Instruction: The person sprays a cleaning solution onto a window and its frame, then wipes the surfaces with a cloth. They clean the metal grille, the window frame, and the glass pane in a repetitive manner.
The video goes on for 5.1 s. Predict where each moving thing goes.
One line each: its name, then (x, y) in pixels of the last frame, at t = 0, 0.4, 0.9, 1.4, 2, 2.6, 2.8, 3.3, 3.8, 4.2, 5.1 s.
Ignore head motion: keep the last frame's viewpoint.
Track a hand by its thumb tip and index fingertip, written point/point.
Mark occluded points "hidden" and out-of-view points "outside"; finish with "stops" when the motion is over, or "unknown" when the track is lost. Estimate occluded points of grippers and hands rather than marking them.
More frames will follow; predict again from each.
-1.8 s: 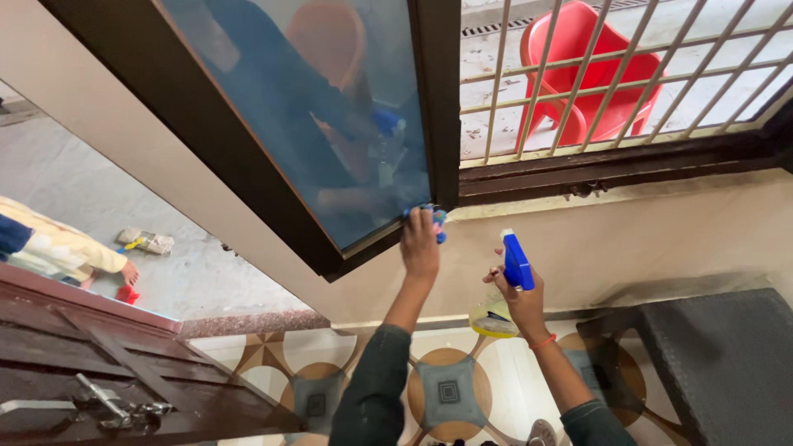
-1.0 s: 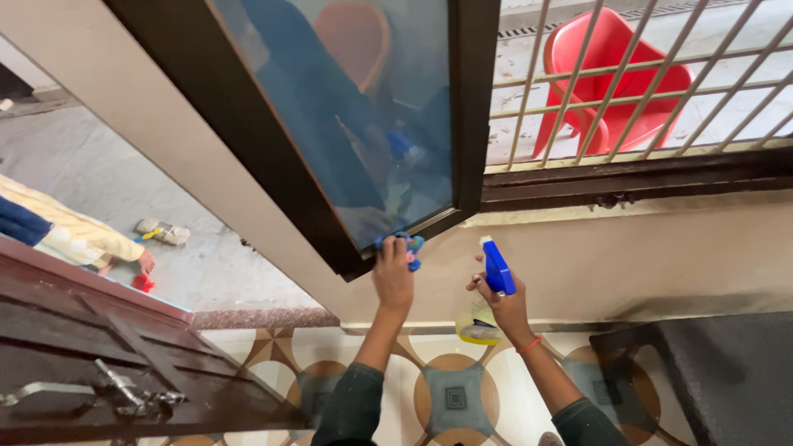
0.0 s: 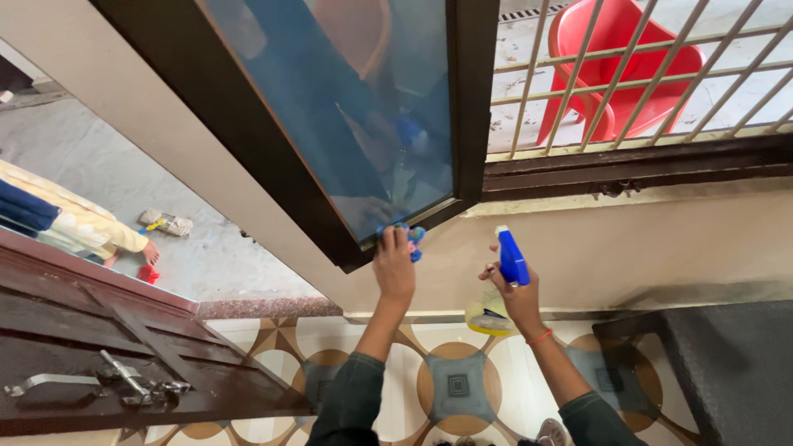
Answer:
blue patterned cloth: (404, 240) (467, 205) (384, 247) (453, 207) (368, 255) (441, 228) (373, 216) (329, 246) (272, 137) (341, 247) (339, 259)
spray bottle with blue trigger head: (502, 285) (523, 284) (461, 280) (478, 268) (459, 284) (483, 299) (478, 286) (405, 209) (394, 198) (388, 202) (385, 212)
left hand: (408, 244)/(401, 231) (473, 205)/(465, 194) (389, 251)/(382, 236) (461, 219)/(453, 203) (374, 258)/(367, 244) (448, 229)/(442, 215) (380, 230)/(375, 207) (336, 248)/(331, 231) (308, 136)/(247, 119) (370, 243)/(322, 231) (351, 254)/(323, 247)
right hand: (491, 269)/(493, 251) (513, 266)/(516, 248) (448, 264)/(449, 247) (468, 255)/(470, 246) (445, 266)/(445, 249) (475, 279)/(478, 261) (470, 265)/(472, 248) (394, 201)/(397, 171) (381, 185)/(385, 159) (377, 189)/(381, 167) (371, 200)/(373, 170)

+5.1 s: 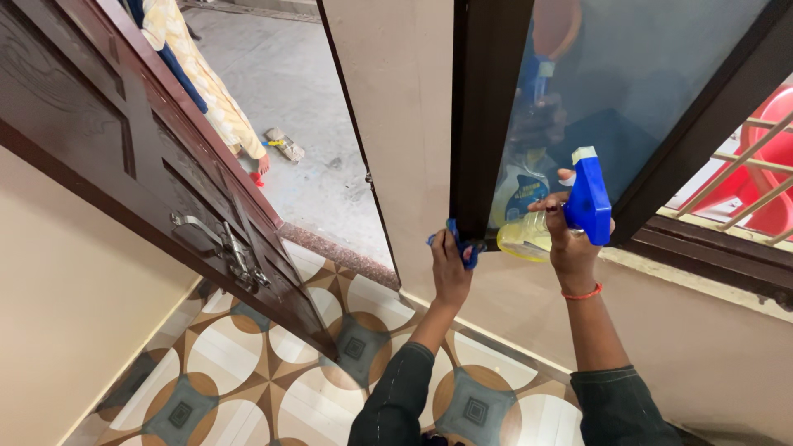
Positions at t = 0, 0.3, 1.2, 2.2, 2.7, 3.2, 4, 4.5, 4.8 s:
blue patterned cloth: (458, 245) (463, 199) (464, 217) (466, 213) (478, 193) (489, 124) (478, 189) (493, 194) (489, 213)
spray bottle with blue trigger head: (556, 221) (557, 219) (564, 218) (553, 213) (563, 219) (570, 218) (571, 220) (568, 213) (550, 236)
left hand: (471, 246)/(449, 227) (481, 193)/(453, 175) (480, 212)/(456, 196) (480, 209)/(457, 190) (503, 190)/(468, 170) (519, 120)/(478, 95) (503, 189)/(469, 167) (511, 192)/(480, 167) (508, 214)/(480, 192)
right hand: (550, 202)/(564, 174) (548, 202)/(562, 173) (558, 200)/(569, 181) (547, 197)/(557, 173) (557, 203)/(566, 183) (565, 203)/(580, 178) (564, 208)/(578, 182) (557, 200)/(569, 170) (543, 203)/(544, 178)

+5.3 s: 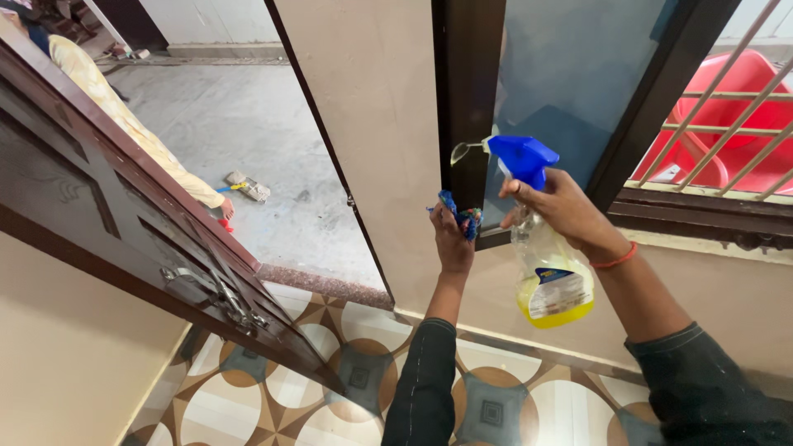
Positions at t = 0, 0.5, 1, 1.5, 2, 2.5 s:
blue patterned cloth: (457, 216) (457, 215) (432, 132) (439, 232) (437, 246) (441, 144)
spray bottle with blue trigger head: (540, 235) (538, 222) (534, 212) (556, 204) (559, 204) (550, 211)
left hand: (475, 215)/(447, 200) (475, 215)/(446, 199) (456, 141)/(420, 117) (457, 230)/(429, 209) (449, 249)/(437, 232) (455, 150)/(443, 127)
right hand: (511, 181)/(505, 188) (517, 177)/(516, 177) (524, 202)/(530, 175) (553, 186)/(554, 175) (561, 185)/(563, 164) (549, 199)/(548, 183)

